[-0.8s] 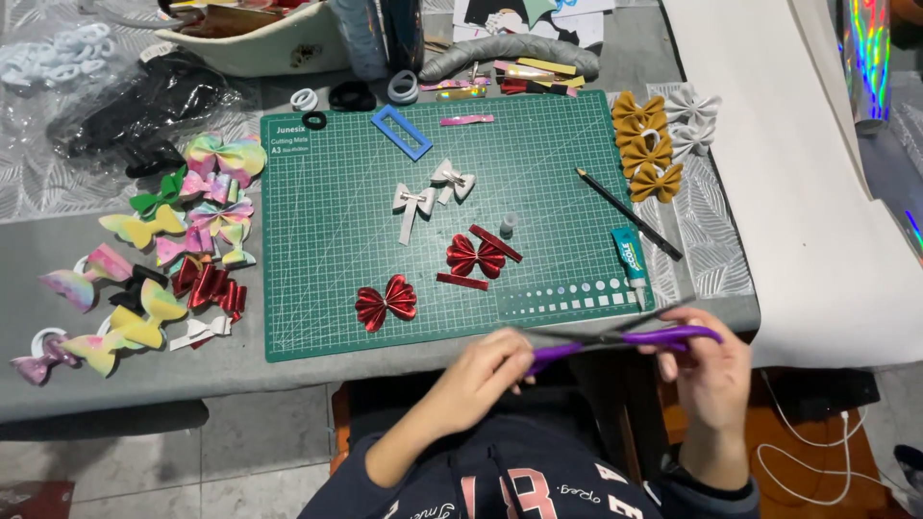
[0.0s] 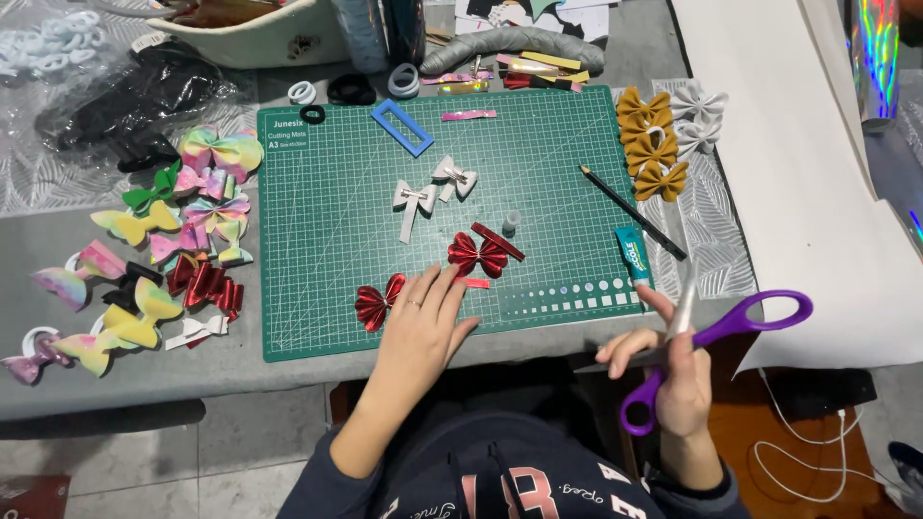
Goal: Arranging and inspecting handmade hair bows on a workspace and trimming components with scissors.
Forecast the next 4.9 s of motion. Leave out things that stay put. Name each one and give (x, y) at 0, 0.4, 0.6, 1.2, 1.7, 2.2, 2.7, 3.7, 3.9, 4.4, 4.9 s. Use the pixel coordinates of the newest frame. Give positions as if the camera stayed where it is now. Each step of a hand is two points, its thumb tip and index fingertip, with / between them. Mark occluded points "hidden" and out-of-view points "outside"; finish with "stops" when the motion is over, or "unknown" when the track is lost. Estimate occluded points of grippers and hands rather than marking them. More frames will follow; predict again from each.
purple-handled scissors: (681, 346) (621, 348) (605, 358) (744, 308) (794, 285) (577, 341) (568, 355) (577, 393) (588, 379) (595, 349) (535, 350)
red ribbon strip: (470, 283) (480, 297) (488, 301) (489, 302) (489, 305) (482, 309) (482, 309) (482, 309) (482, 309) (489, 301) (499, 300)
left hand: (477, 321)/(461, 278) (484, 338)/(474, 308) (490, 344)/(483, 313) (488, 343)/(485, 313) (489, 346)/(486, 316) (528, 376)/(529, 333) (529, 377)/(537, 370) (543, 399)/(554, 388) (544, 396)/(554, 382) (484, 342)/(477, 307) (496, 335)/(494, 300)
right hand: (695, 329)/(647, 289) (608, 353)/(595, 302) (590, 363)/(576, 315) (769, 282)/(732, 239) (850, 245)/(810, 196) (579, 321)/(538, 285) (571, 379)/(556, 305) (595, 419)/(546, 369) (594, 401)/(557, 356) (594, 373)/(575, 325) (549, 378)/(539, 330)

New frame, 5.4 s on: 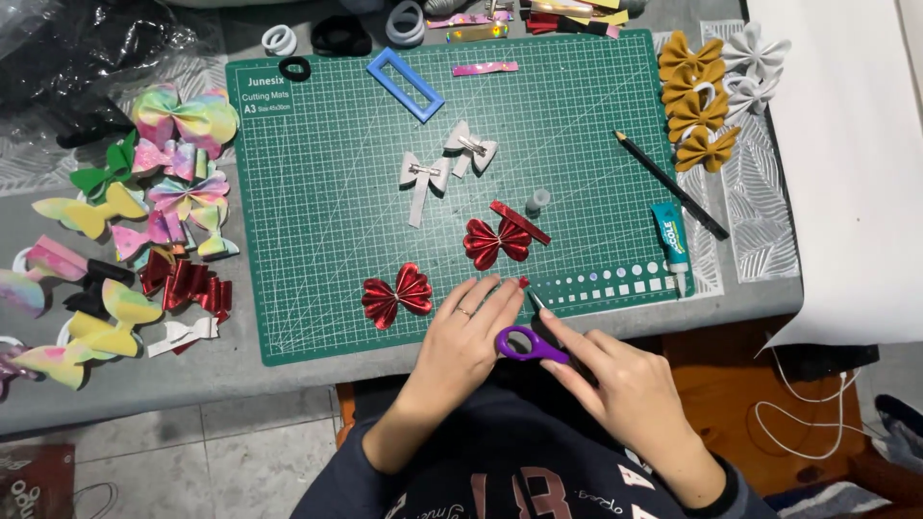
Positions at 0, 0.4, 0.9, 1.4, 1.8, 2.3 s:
right hand: (547, 368)/(547, 312) (542, 359)/(541, 303) stops

